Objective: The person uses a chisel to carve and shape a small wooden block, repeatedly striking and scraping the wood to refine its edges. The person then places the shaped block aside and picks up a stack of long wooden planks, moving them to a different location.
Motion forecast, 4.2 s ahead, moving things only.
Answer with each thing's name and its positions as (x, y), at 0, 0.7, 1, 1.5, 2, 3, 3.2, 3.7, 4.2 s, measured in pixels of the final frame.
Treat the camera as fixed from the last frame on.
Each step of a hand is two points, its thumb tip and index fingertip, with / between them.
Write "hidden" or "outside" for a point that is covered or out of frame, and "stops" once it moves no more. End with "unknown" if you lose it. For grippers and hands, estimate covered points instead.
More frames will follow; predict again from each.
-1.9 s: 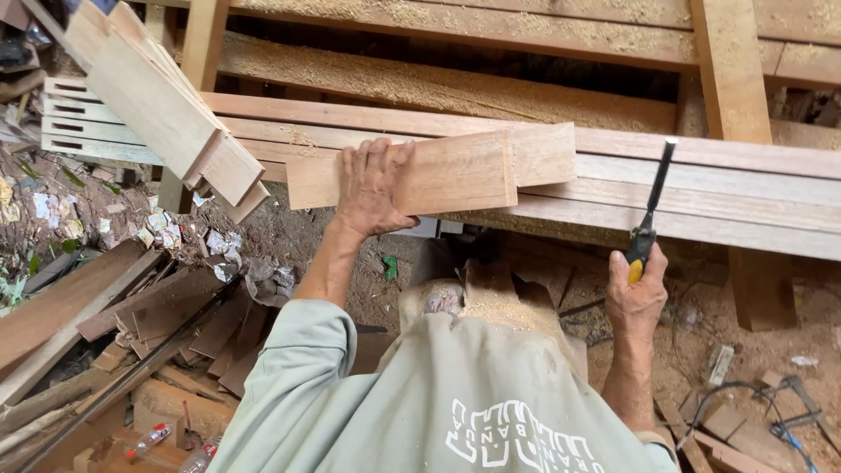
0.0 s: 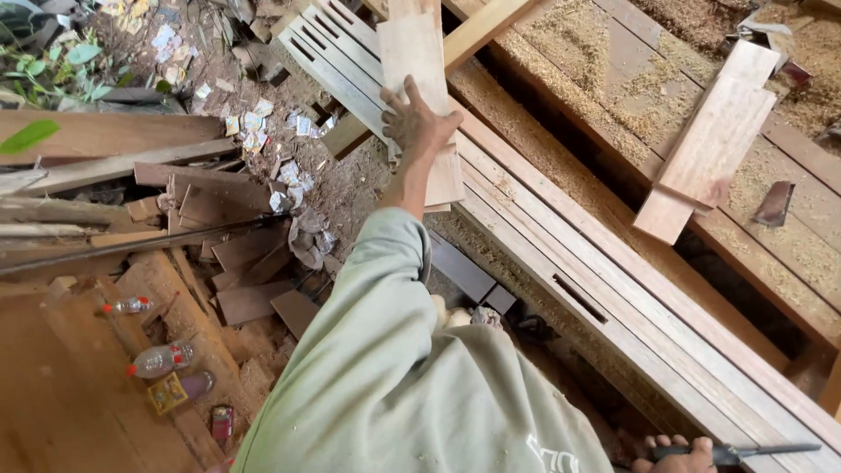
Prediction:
chisel with black and yellow handle: (725, 455) (694, 472) (678, 472) (679, 450) (670, 438) outside outside outside (819, 356)
short wooden board with tenon ends: (419, 92) (591, 262) (585, 264) (589, 267) (591, 277) (677, 333) (646, 321) (623, 308) (630, 295)
left hand: (457, 122)/(405, 81) (530, 292)/(535, 215) (532, 299)/(526, 230) (526, 272)/(517, 232) (545, 262)/(528, 232) (628, 337)/(629, 261) (612, 302)/(603, 258) (635, 287)/(612, 253) (644, 284)/(621, 250)
right hand: (702, 438)/(677, 442) (671, 457)/(663, 461) (653, 458)/(648, 462) (650, 438)/(647, 440) (640, 434)/(657, 444) outside outside outside outside

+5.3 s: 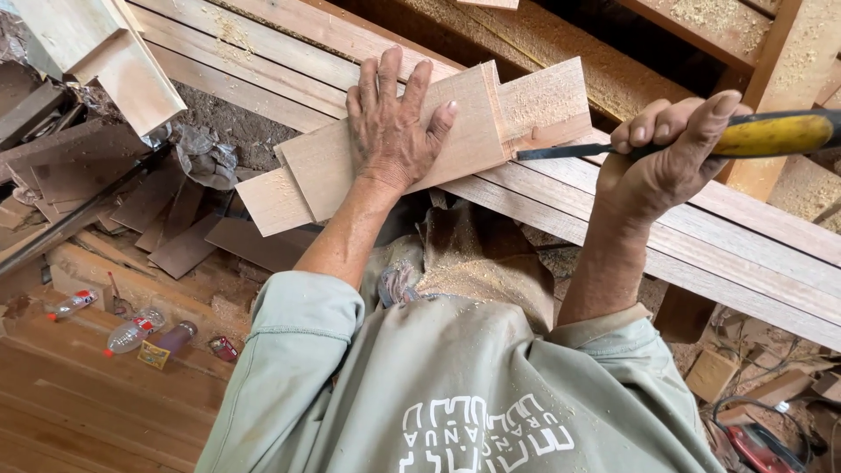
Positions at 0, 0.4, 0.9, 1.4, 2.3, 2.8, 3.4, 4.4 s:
chisel with black and yellow handle: (650, 142) (662, 141) (671, 141) (658, 147) (667, 149) (546, 224) (546, 245) (608, 219)
left hand: (451, 106)/(425, 59) (451, 106)/(425, 60) (451, 106)/(426, 60) (452, 107)/(427, 60) (455, 104)/(430, 58) (464, 102)/(439, 55) (465, 104)/(440, 60) (471, 127)/(437, 52)
right hand: (732, 105)/(680, 132) (735, 110)/(679, 133) (751, 114)/(700, 127) (739, 118)/(683, 136) (709, 175)/(702, 139) (531, 301)/(552, 232) (546, 274)/(559, 243) (592, 246)/(618, 223)

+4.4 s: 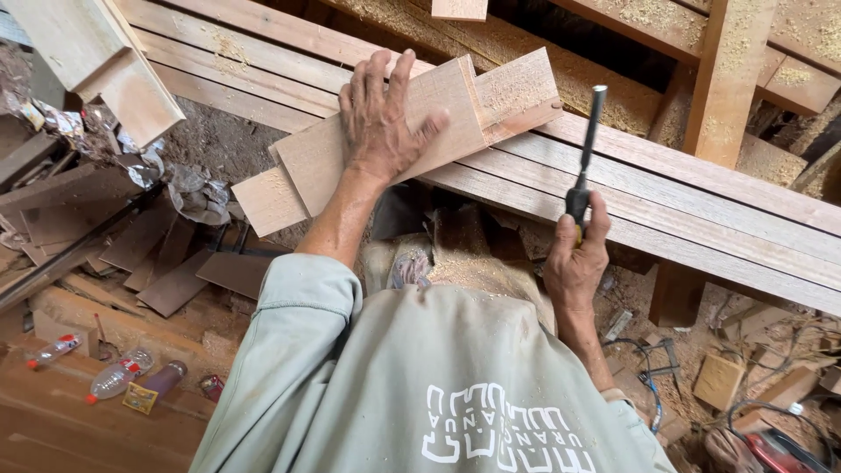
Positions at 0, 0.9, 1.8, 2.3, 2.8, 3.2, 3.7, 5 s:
chisel with black and yellow handle: (578, 194) (589, 192) (511, 209) (496, 176) (491, 160) (494, 150) stops
short wooden board with tenon ends: (390, 139) (351, 104) (372, 127) (370, 126) (368, 132) stops
left hand: (445, 117)/(410, 55) (378, 113)/(360, 89) (410, 81)/(395, 80) stops
right hand: (567, 221)/(588, 197) (574, 213)/(601, 194) (515, 240)/(523, 208) (501, 207)/(509, 176) (498, 188)/(502, 156) (501, 178)/(506, 145) (497, 171)/(501, 140) (493, 176)/(499, 144)

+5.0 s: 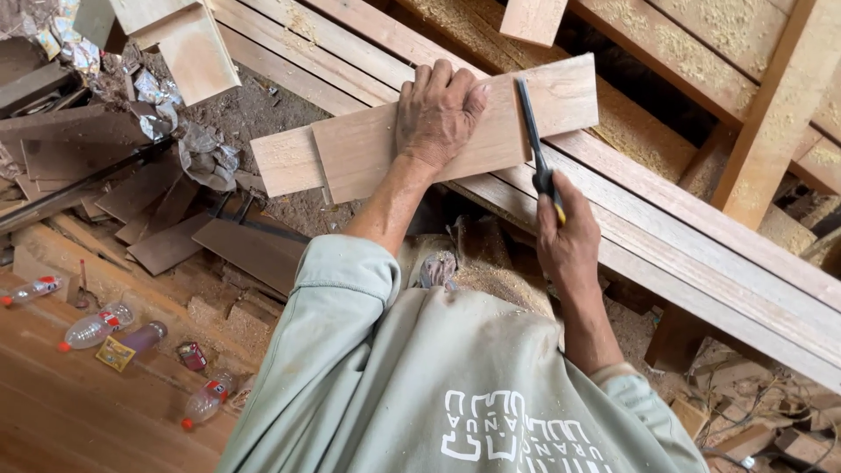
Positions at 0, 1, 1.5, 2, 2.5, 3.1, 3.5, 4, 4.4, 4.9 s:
chisel with black and yellow handle: (543, 175) (648, 216) (643, 218) (652, 219) (654, 219) (652, 218) (651, 217) (609, 236) (548, 263) (546, 236)
short wooden board with tenon ends: (420, 131) (394, 132) (395, 130) (394, 113) (438, 146) (444, 130) (438, 120) (439, 144) (437, 149) (436, 153)
left hand: (482, 88)/(462, 89) (437, 143)/(345, 90) (314, 136)/(395, 118) (391, 196)/(457, 123) (485, 191)/(463, 89) (468, 178)/(456, 82) (466, 151)/(459, 75) (467, 194)/(472, 96) (486, 196)/(472, 103) (488, 195)/(474, 106)
right hand: (543, 200)/(555, 170) (624, 232)/(651, 222) (619, 235)/(643, 224) (625, 237)/(648, 228) (632, 238)/(653, 226) (636, 239)/(650, 224) (632, 238)/(647, 225) (603, 263)/(617, 242) (545, 296)/(560, 268) (544, 269)/(557, 241)

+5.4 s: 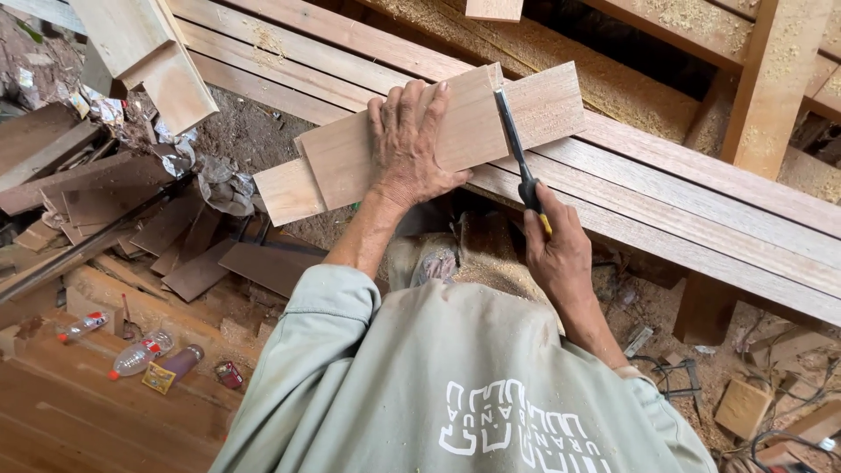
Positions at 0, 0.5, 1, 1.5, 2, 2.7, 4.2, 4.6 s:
chisel with black and yellow handle: (528, 187) (627, 165) (610, 197) (609, 196) (585, 199) (541, 177) (544, 125) (545, 129)
short wooden board with tenon ends: (411, 139) (415, 134) (411, 126) (388, 68) (417, 101) stops
left hand: (470, 178)/(443, 85) (434, 126)/(425, 82) (391, 170)/(426, 106) (418, 82)/(375, 44) (453, 72)/(438, 43) (479, 67)/(458, 44) stops
right hand: (529, 215)/(538, 183) (613, 199)/(651, 172) (600, 221)/(628, 203) (601, 220)/(618, 203) (579, 229)/(601, 203) (541, 209)/(552, 179) (544, 162)/(558, 126) (545, 166)/(560, 133)

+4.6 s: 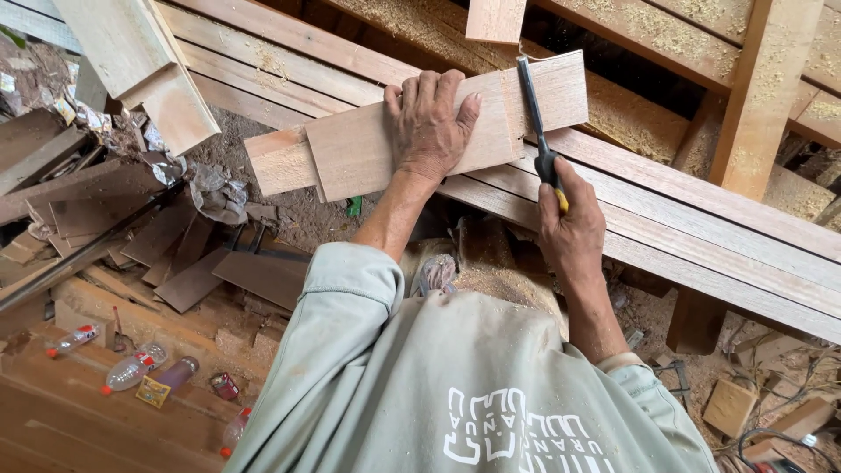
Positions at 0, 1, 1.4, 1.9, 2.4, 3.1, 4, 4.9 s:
chisel with black and yellow handle: (545, 158) (553, 193) (552, 193) (550, 194) (548, 193) (546, 193) (591, 194) (632, 189)
short wooden board with tenon ends: (417, 129) (416, 134) (414, 134) (412, 136) (411, 135) (410, 135) (415, 128) (432, 159)
left hand: (479, 96)/(458, 77) (537, 57)/(527, 64) (532, 59)/(524, 68) (530, 60)/(521, 69) (525, 58)/(516, 69) (518, 40)/(507, 52) (490, 181)/(463, 69) (458, 222)/(430, 117)
right hand: (546, 193)/(560, 162) (553, 223)/(567, 196) (550, 224)/(565, 196) (548, 223)/(563, 196) (547, 223)/(562, 197) (546, 222)/(560, 195) (585, 219)/(604, 198) (618, 213)/(625, 200)

